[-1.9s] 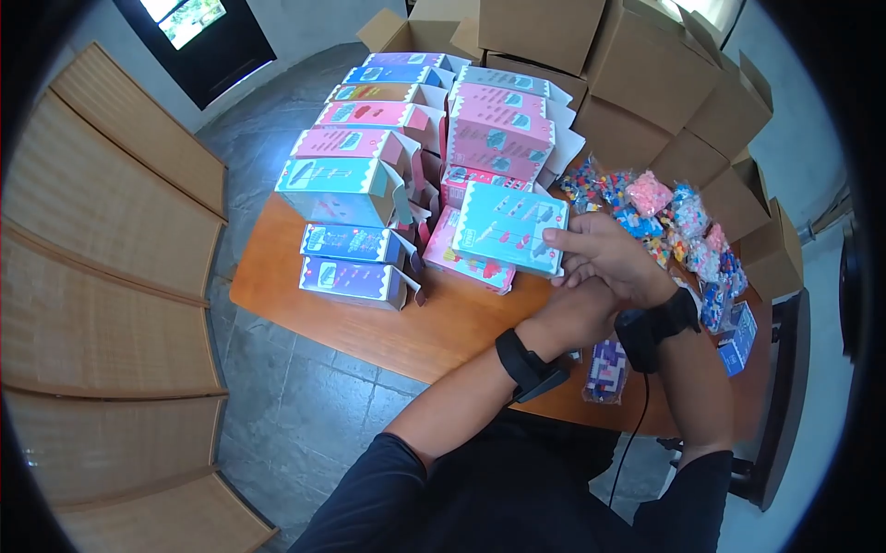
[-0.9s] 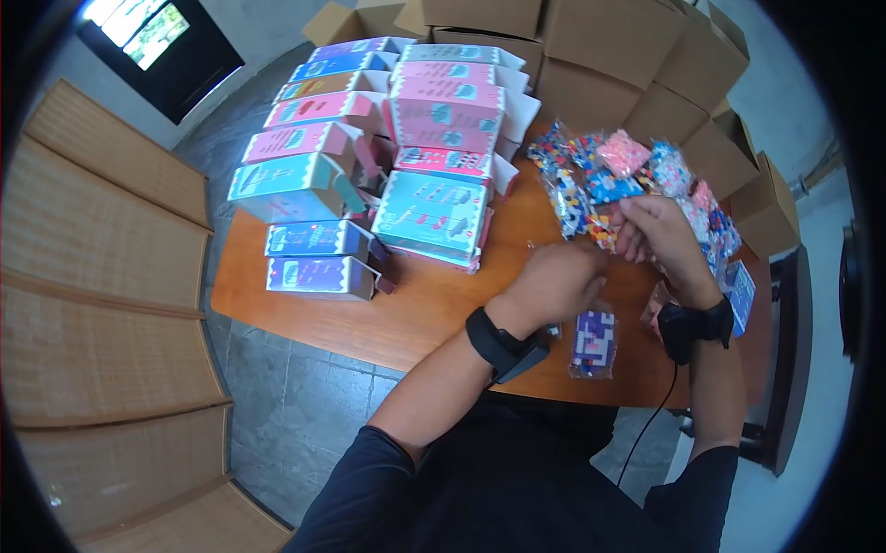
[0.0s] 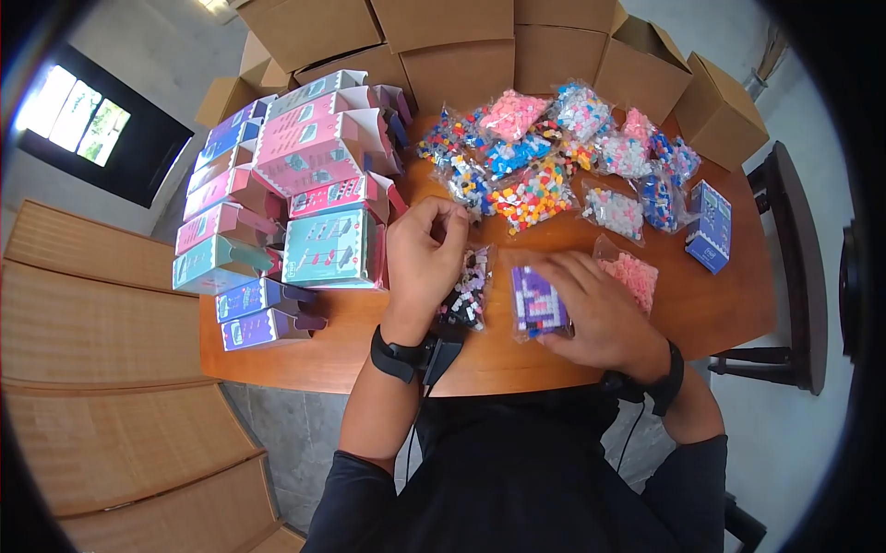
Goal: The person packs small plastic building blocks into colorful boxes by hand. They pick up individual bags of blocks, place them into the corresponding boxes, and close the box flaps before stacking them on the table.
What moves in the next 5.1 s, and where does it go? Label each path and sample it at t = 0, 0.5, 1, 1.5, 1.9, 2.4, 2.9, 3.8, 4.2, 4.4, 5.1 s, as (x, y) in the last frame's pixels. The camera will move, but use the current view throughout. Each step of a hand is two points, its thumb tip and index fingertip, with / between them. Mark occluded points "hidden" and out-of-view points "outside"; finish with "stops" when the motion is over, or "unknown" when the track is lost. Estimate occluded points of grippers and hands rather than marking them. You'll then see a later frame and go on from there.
bag of purple and white blocks: (539, 300) (496, 211) (516, 211) (529, 227) (554, 227) (558, 220) (564, 223) (587, 173) (587, 185) (578, 198) (556, 221)
left hand: (461, 209)/(458, 216) (492, 226)/(491, 208) (491, 227)/(476, 197) (492, 301)/(485, 292) (507, 289)/(498, 269) (495, 199)/(485, 155) (472, 140)/(433, 109) (462, 116)/(435, 100) (423, 34)/(426, 40) (256, 35)/(258, 38) (263, 109)/(267, 99)
right hand: (551, 332)/(539, 266) (528, 247)/(535, 171) (547, 228)/(540, 223) (552, 223)/(552, 218) (580, 202)/(577, 205) (579, 205)/(582, 197) (585, 215)/(591, 201) (644, 174)/(624, 148) (637, 171)/(614, 153) (630, 175)/(608, 161) (598, 188)/(574, 176)

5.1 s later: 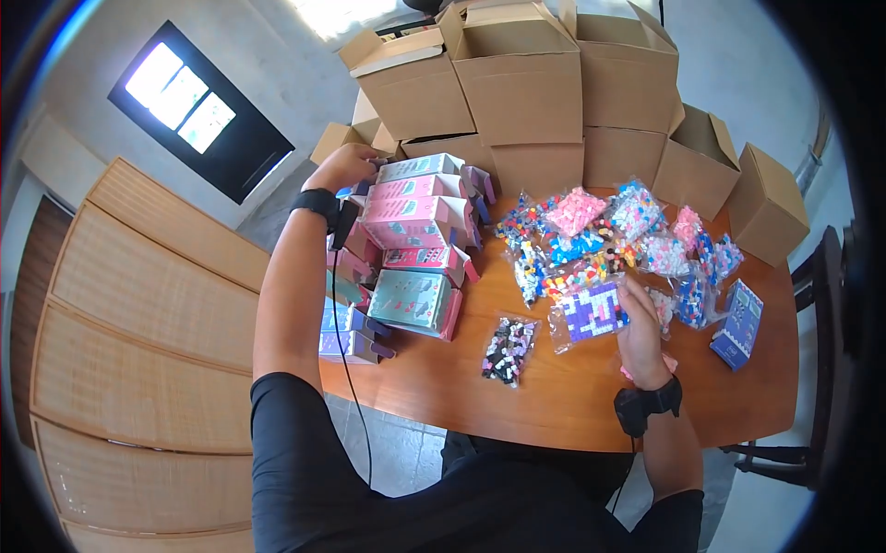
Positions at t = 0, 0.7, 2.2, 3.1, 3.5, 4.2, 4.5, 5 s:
bag of purple and white blocks: (590, 311) (599, 310) (615, 300) (615, 294) (627, 278) (601, 354) (613, 348) (586, 352)
large purple printed box: hidden (362, 185) (543, 341) (565, 317) (578, 313) (565, 299) stops
left hand: (373, 169)/(376, 160) (358, 157)/(362, 156) (525, 296)/(522, 295) (560, 273)/(556, 277) (582, 307)/(576, 270) (570, 323)/(567, 274) (567, 318)/(568, 274) (572, 314)/(571, 264)
right hand: (624, 289)/(608, 276) (629, 289)/(617, 275) (630, 285)/(621, 263) (644, 287)/(631, 266) (652, 274)/(640, 254) (629, 326)/(597, 298) (643, 319)/(617, 305) (609, 336)/(584, 314)

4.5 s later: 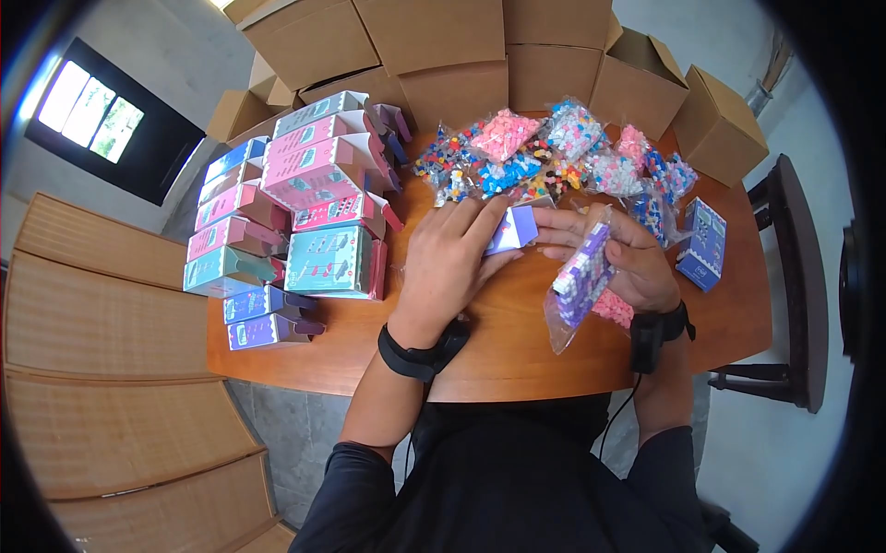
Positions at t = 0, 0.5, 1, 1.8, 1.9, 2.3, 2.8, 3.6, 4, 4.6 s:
bag of purple and white blocks: (580, 281) (547, 289) (556, 250) (551, 238) (544, 237) (535, 244) (511, 228) hidden hidden hidden
large purple printed box: (511, 229) (511, 229) (502, 216) (515, 251) (512, 251) (517, 248) (513, 235) (529, 256) stops
left hand: (514, 252)/(508, 199) (520, 246)/(510, 185) (501, 244)/(489, 178) (519, 273)/(509, 199) (520, 272)/(510, 198) (519, 270)/(507, 196) (515, 244)/(475, 171) (520, 244)/(496, 202) (526, 239)/(482, 185) (523, 241)/(502, 184)
right hand: (614, 241)/(577, 228) (575, 266)/(536, 244) (580, 229)/(558, 213) (558, 249)/(552, 213) (550, 259)/(550, 215) (557, 248)/(552, 223) (571, 233)/(581, 191) (568, 239)/(564, 217) (574, 238)/(577, 212) (573, 227)/(559, 215)

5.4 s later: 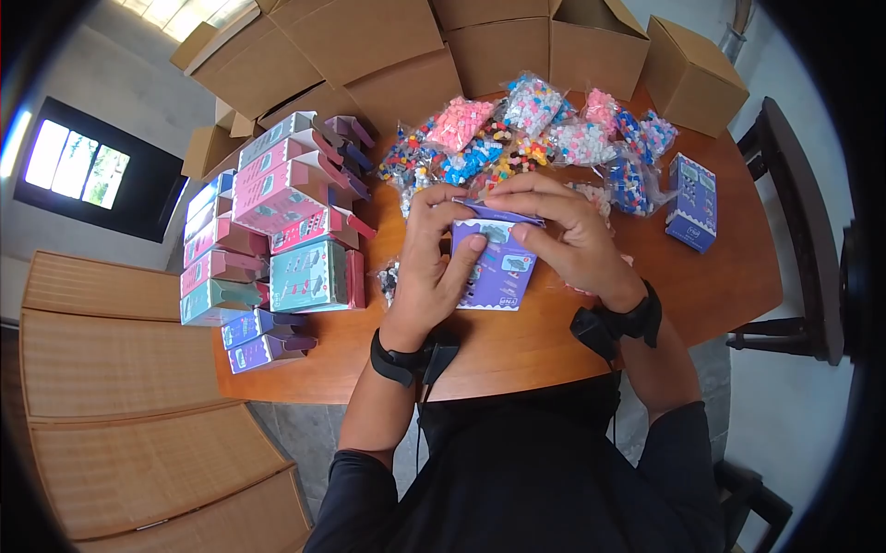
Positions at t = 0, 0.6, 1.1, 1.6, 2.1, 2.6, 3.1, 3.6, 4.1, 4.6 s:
teal printed box: (306, 275) (306, 275) (306, 275) (306, 275) (306, 275) (306, 275) (306, 275) (311, 277) (308, 282) (313, 309)
large purple printed box: (493, 259) (494, 256) (490, 253) (483, 242) (481, 274) (496, 218) (492, 196) (470, 221) (368, 255) (300, 276)
left hand: (482, 238)/(474, 207) (487, 245)/(456, 201) (481, 237)/(460, 200) (465, 230)/(445, 192) (484, 245)/(457, 191) (439, 212)/(423, 194) (315, 288)/(294, 274) (340, 307)/(318, 290) (339, 316)/(291, 295) (333, 320)/(251, 312)
right hand: (519, 229)/(493, 208) (523, 218)/(503, 203) (512, 232)/(491, 209) (511, 235)/(500, 179) (518, 252)/(522, 226) (540, 184)/(555, 202) (546, 175)/(554, 199) (517, 200)/(532, 222) (416, 235)/(419, 252) (320, 271)/(357, 299)

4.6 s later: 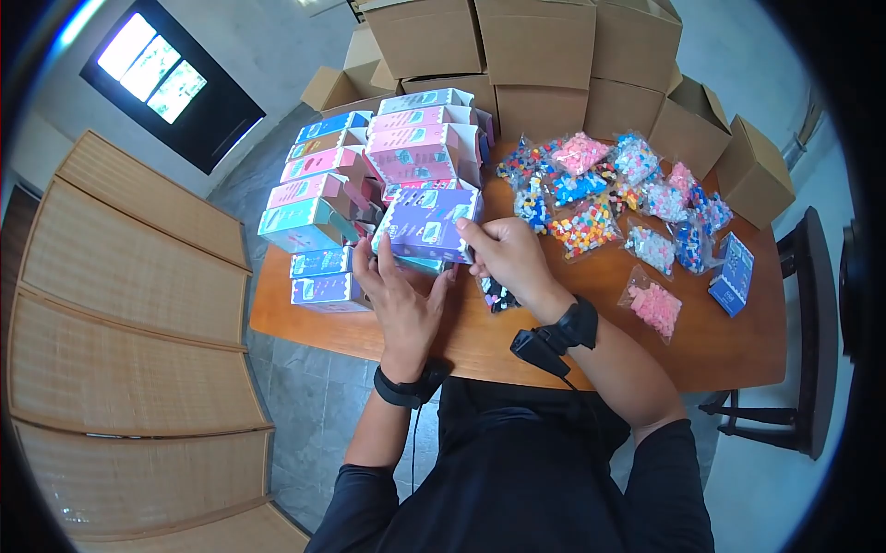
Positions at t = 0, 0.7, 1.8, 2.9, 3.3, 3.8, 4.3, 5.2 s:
bag of black, white and pink blocks: (498, 292) (498, 292) (498, 292) (501, 280) (520, 292) (578, 289) (609, 327) (624, 219)
small lavender and blue box: (328, 292) (328, 292) (328, 292) (328, 292) (337, 304) (435, 314) (554, 252) (549, 244)
left hand: (443, 275)/(377, 236) (445, 275)/(391, 251) (455, 289)/(446, 281) (386, 318)/(380, 306) (331, 332)/(313, 295) (429, 337)/(404, 305) (562, 273)/(554, 243) (550, 257)/(539, 225)
right hand: (460, 224)/(476, 262) (468, 210)/(476, 186) (446, 216)/(446, 196) (521, 312)/(505, 263) (552, 309)/(529, 279) (634, 276)/(599, 256) (634, 346)/(617, 304) (644, 227)/(643, 197)

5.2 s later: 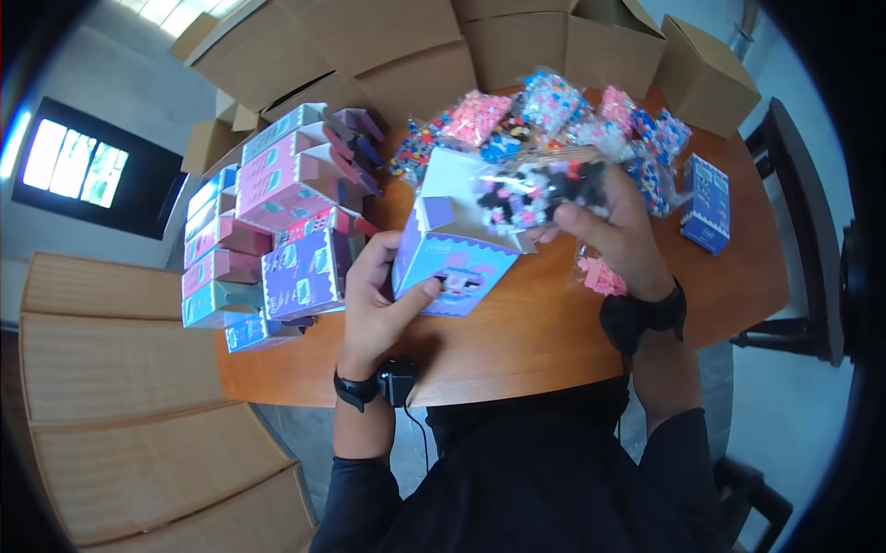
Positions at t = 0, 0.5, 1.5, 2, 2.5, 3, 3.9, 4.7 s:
bag of black, white and pink blocks: (540, 194) (537, 237) hidden hidden hidden hidden hidden hidden
small lavender and blue box: (453, 252) (476, 270) (474, 265) (471, 264) (480, 269) (475, 263) (463, 277) (274, 375)
left hand: (443, 283)/(423, 244) (470, 301)/(455, 254) (469, 283)/(426, 221) (463, 272)/(422, 227) (475, 285)/(434, 226) (463, 278)/(450, 249) (482, 314)/(462, 240) (284, 402)/(282, 365)
right hand: (561, 206)/(555, 160) (534, 271)/(517, 209) (511, 253)/(500, 219) (509, 258)/(512, 229) (505, 259)/(489, 244) (505, 262)/(481, 246) (490, 281)/(520, 277) (481, 344)/(477, 328)

